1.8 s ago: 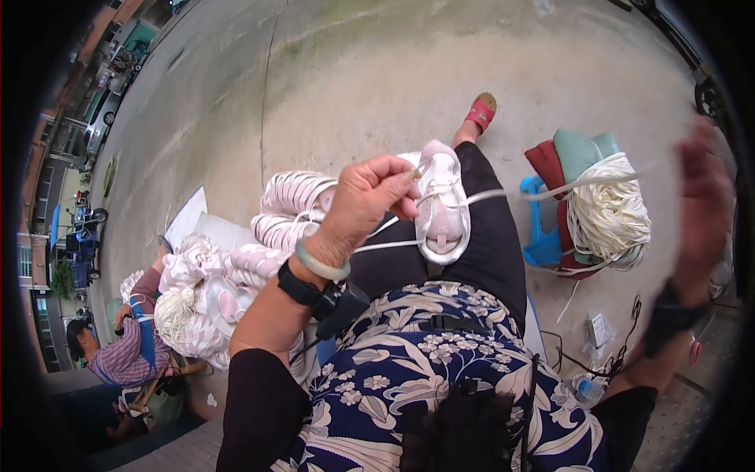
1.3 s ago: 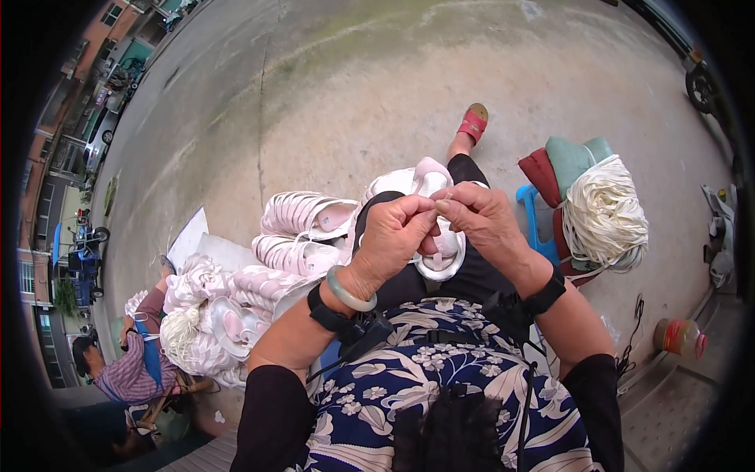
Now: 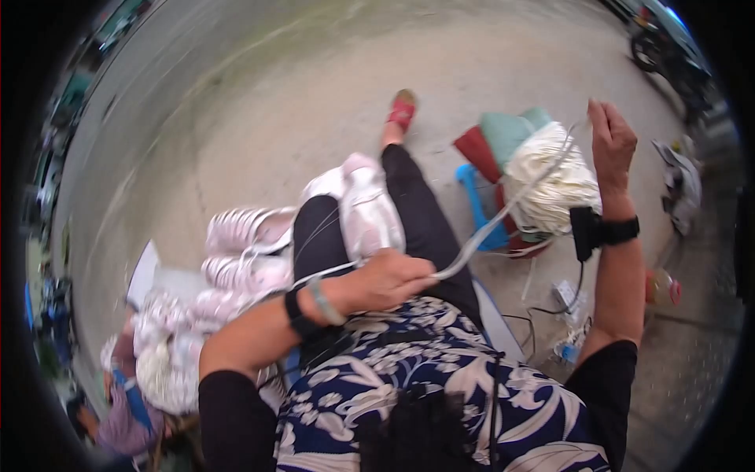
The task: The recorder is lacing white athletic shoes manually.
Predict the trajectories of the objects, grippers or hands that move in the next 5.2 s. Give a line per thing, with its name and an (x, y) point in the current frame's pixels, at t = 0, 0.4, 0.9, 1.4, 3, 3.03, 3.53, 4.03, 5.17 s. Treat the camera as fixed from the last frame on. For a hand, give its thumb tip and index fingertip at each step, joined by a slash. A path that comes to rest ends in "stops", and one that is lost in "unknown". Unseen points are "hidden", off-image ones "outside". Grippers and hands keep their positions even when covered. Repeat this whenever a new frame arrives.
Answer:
white and pink shoe upper: (370, 212) (370, 212) (363, 216) (365, 221) (347, 218) (347, 218) (347, 218) (356, 218) (364, 220)
flat white shoelace: (395, 254) (369, 238) (359, 225) (358, 232) (362, 221) (364, 219) (358, 213) stops
left hand: (430, 281)/(420, 283) (425, 283)/(405, 288) (421, 269)/(405, 281) (440, 309)/(420, 310) (421, 308)/(409, 297) (413, 310)/(401, 298) (264, 256)/(267, 262) (351, 226)/(335, 214) (272, 260)/(277, 256)
right hand: (588, 106)/(589, 118) (392, 193)/(400, 184) (354, 197)/(364, 175) (358, 194)/(368, 177) (426, 240)/(432, 240) (437, 241)/(442, 241) (451, 215)/(453, 208) (376, 235)/(384, 219) (429, 214)/(424, 203)

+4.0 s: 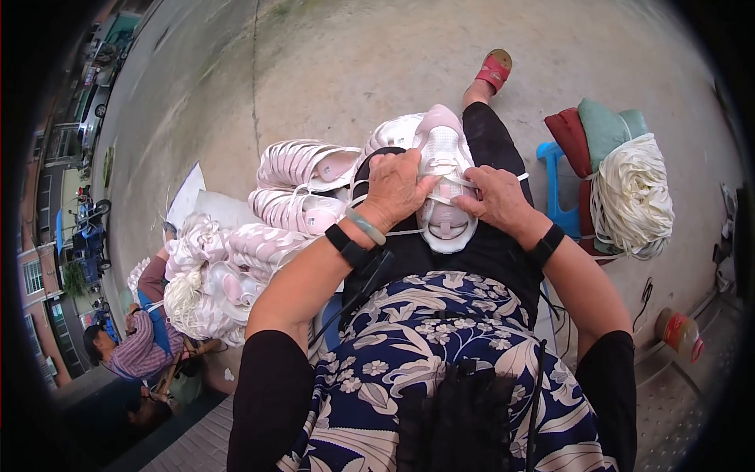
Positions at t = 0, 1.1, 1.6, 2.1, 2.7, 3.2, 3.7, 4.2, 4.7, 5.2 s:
left hand: (432, 183)/(417, 165) (335, 205)/(342, 201) (213, 246)/(215, 238) (172, 226)/(172, 227) (430, 184)/(426, 194) (426, 170)/(422, 185) (422, 172)/(420, 180) (425, 171)/(422, 179) (430, 173)/(426, 168) (445, 191)/(439, 162)
right hand: (459, 200)/(470, 183) (523, 193)/(521, 180) (665, 225)/(666, 213) (725, 247)/(727, 236) (475, 184)/(473, 192) (477, 169)/(476, 170) (476, 168)/(478, 169) (471, 169)/(476, 168) (476, 170)/(485, 172) (457, 184)/(453, 177)

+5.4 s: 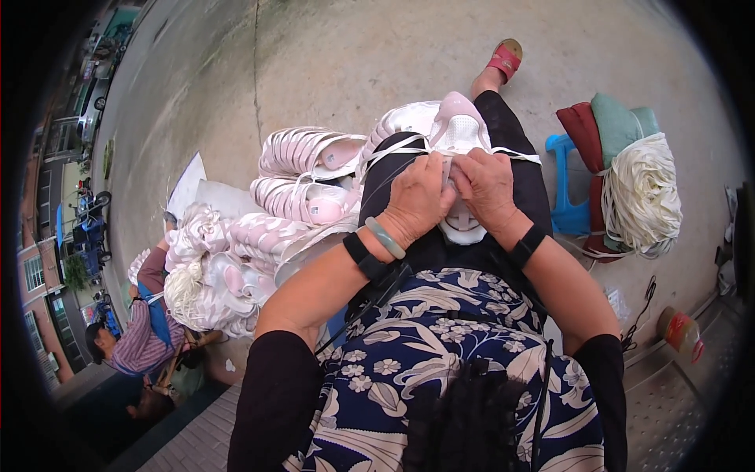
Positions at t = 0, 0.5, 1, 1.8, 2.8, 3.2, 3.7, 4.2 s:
flat white shoelace: (455, 156) (452, 147) (456, 143) (443, 144) (457, 154) (462, 153) (461, 148) (464, 153)
left hand: (451, 186)/(443, 159) (452, 173)/(443, 163) (451, 168)/(446, 152) (423, 169)/(431, 152) (426, 169)/(435, 144) (436, 169)/(441, 146) (442, 145)/(436, 140) (445, 137)/(438, 150)
right hand: (458, 173)/(457, 167) (451, 158)/(457, 157) (455, 156)/(458, 154) (439, 158)/(442, 158) (548, 229)/(552, 235) (576, 279)/(581, 281) (490, 145)/(485, 137) (523, 176)/(525, 173)

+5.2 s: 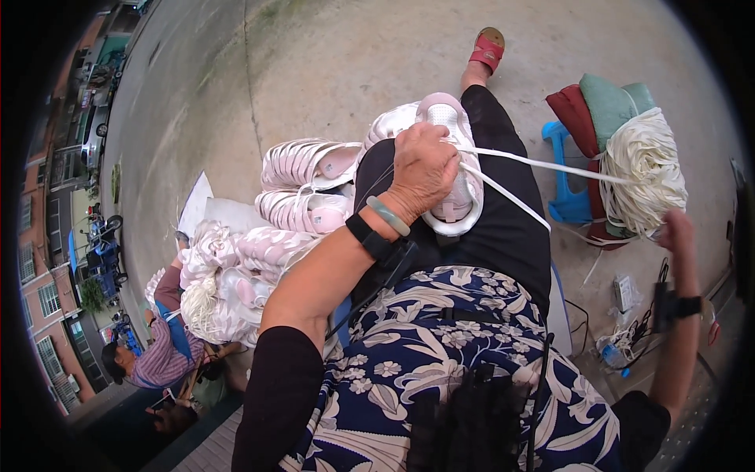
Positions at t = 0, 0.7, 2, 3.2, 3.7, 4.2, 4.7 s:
left hand: (464, 157)/(461, 153) (459, 169)/(459, 160) (457, 161)/(461, 152) (308, 203)/(309, 194) (381, 175)/(379, 169) (434, 165)/(423, 164) (433, 163)/(426, 162)
right hand: (709, 259)/(705, 265) (479, 148)/(478, 152) (466, 163)/(473, 151) (478, 167)/(482, 144) (478, 155)/(492, 134) (475, 147)/(472, 144) (470, 150)/(471, 156)

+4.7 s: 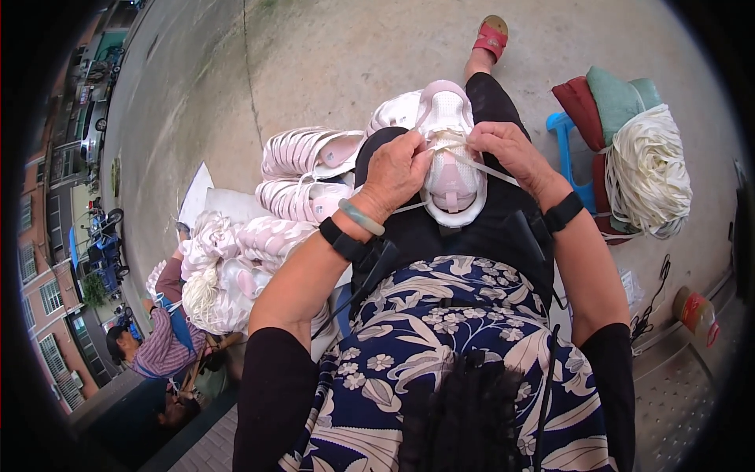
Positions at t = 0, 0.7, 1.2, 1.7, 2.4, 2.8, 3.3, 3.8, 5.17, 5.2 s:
left hand: (429, 153)/(420, 152) (399, 177)/(391, 182) (424, 149)/(415, 138) (427, 145)/(421, 142) (420, 159)/(412, 159) (359, 191)/(352, 182) (228, 235)/(227, 233) (318, 188)/(318, 199) (403, 143)/(404, 152) (405, 142)/(407, 150)
right hand: (469, 139)/(470, 145) (461, 137)/(467, 133) (474, 143)/(476, 143) (503, 155)/(504, 160) (535, 191)/(541, 180) (598, 210)/(598, 201) (700, 239)/(700, 225) (572, 194)/(566, 200) (474, 148)/(475, 150) (473, 149)/(475, 149)

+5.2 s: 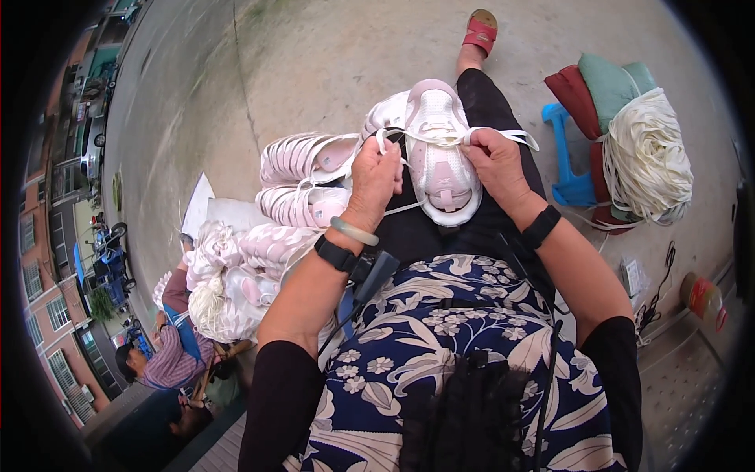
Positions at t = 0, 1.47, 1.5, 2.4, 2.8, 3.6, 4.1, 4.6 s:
flat white shoelace: (440, 137) (432, 136) (431, 136) (426, 135) (444, 144) (453, 137) (463, 137) (451, 141)
left hand: (395, 144)/(398, 152) (435, 169)/(413, 142) (436, 171)/(415, 143) (412, 164)/(417, 143) (416, 168)/(420, 146) (447, 158)/(448, 145) (460, 155)/(455, 147) (419, 176)/(416, 176)
right hand: (465, 146)/(467, 146) (453, 158)/(453, 154) (449, 160)/(447, 156) (428, 152)/(431, 154) (594, 234)/(598, 236) (458, 179)/(469, 140) (470, 167)/(470, 144) (472, 171)/(467, 144)

